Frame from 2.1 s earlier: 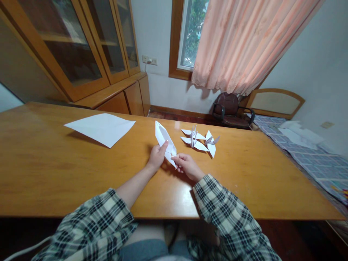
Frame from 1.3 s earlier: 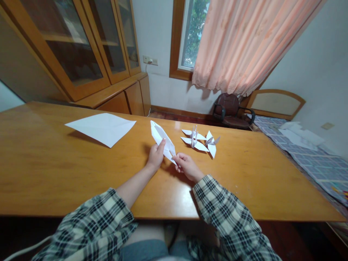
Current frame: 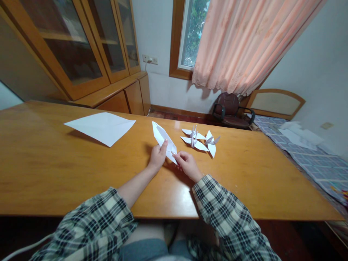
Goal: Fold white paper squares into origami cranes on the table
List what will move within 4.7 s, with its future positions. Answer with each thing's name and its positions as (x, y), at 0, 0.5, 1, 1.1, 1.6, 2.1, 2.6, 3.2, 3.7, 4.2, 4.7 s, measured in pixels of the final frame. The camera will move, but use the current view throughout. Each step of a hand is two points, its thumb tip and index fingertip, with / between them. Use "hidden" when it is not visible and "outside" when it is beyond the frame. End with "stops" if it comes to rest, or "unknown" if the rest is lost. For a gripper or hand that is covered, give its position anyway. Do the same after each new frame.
partly folded white paper crane: (165, 142) (168, 144) (173, 148) (173, 148) (174, 151) (174, 153) (178, 158) (181, 160) (183, 157) (181, 151) (179, 149)
left hand: (167, 141)/(166, 152) (170, 142)/(168, 154) (177, 147)/(176, 157) (177, 148)/(176, 157) (178, 149)/(176, 153) (177, 148)/(173, 157) (181, 153)/(176, 161) (184, 160)/(179, 166) (185, 161)/(181, 166) (182, 155)/(181, 159) (181, 153)/(180, 155)
right hand: (174, 154)/(177, 163) (173, 154)/(178, 162) (176, 153)/(179, 159) (176, 153)/(180, 160) (176, 153)/(179, 162) (178, 152)/(182, 163) (183, 150)/(180, 156) (190, 146)/(188, 153) (190, 145)/(188, 152) (185, 147)/(186, 153) (182, 150)/(184, 148)

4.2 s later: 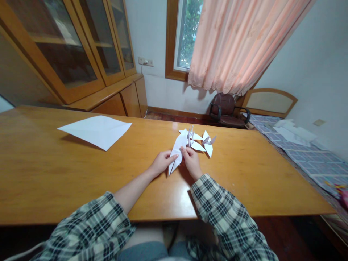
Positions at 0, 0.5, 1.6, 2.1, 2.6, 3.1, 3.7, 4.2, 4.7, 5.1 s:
left hand: (179, 156)/(178, 160) (178, 154)/(178, 156) (175, 151)/(178, 154) (172, 148)/(177, 154) (177, 151)/(177, 152) (178, 153)/(177, 152) (178, 152)/(178, 154) (173, 149)/(178, 155) (177, 152)/(179, 154) (177, 151)/(179, 155)
right hand: (182, 148)/(183, 154) (179, 151)/(181, 149) (184, 155)/(178, 154) (183, 157)/(175, 156) (184, 153)/(181, 153) (181, 149)/(183, 157) (180, 149)/(178, 154) (181, 149)/(177, 152) unknown

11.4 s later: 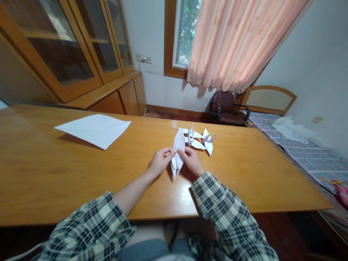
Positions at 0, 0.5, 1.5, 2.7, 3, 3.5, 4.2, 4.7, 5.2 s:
partly folded white paper crane: (178, 153) (177, 151) (177, 145) (174, 157) (174, 157) (174, 147) stops
left hand: (177, 152)/(174, 157) (176, 151)/(173, 155) (177, 151)/(176, 153) (174, 148)/(176, 149) (173, 149)/(175, 149) (176, 150)/(177, 150) (178, 153)/(178, 153) stops
right hand: (178, 150)/(177, 154) (179, 149)/(179, 155) (179, 150)/(182, 153) (178, 155)/(173, 155) (176, 158)/(172, 155) (179, 153)/(175, 155) (177, 153)/(182, 155) stops

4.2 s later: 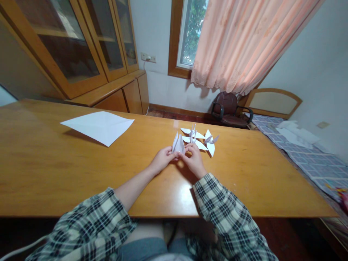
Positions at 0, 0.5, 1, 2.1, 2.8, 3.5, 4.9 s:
left hand: (181, 153)/(180, 152) (178, 149)/(178, 152) (178, 149)/(178, 152) (176, 149)/(175, 155) (178, 149)/(179, 152) (179, 149)/(177, 154) (176, 147)/(176, 153)
right hand: (179, 152)/(184, 155) (179, 151)/(181, 157) (179, 152)/(176, 158) (176, 153)/(175, 162) (178, 151)/(177, 162) (184, 149)/(179, 154) (184, 148)/(184, 155)

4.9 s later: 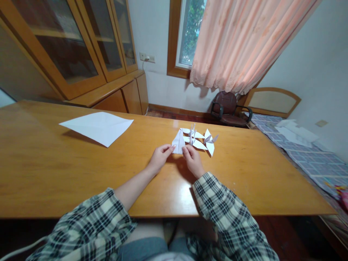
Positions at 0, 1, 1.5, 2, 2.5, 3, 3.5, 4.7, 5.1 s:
left hand: (176, 147)/(175, 153) (178, 150)/(176, 152) (177, 149)/(176, 148) (178, 151)/(178, 150) (179, 151)/(176, 152) (180, 155)/(178, 152) (178, 154)/(179, 150) (175, 147)/(178, 146) (177, 150)/(179, 148)
right hand: (183, 148)/(184, 155) (181, 150)/(180, 145) (181, 150)/(183, 147) (180, 151)/(183, 149) (180, 152)/(182, 144) (181, 152)/(181, 141) (185, 152)/(180, 152) stops

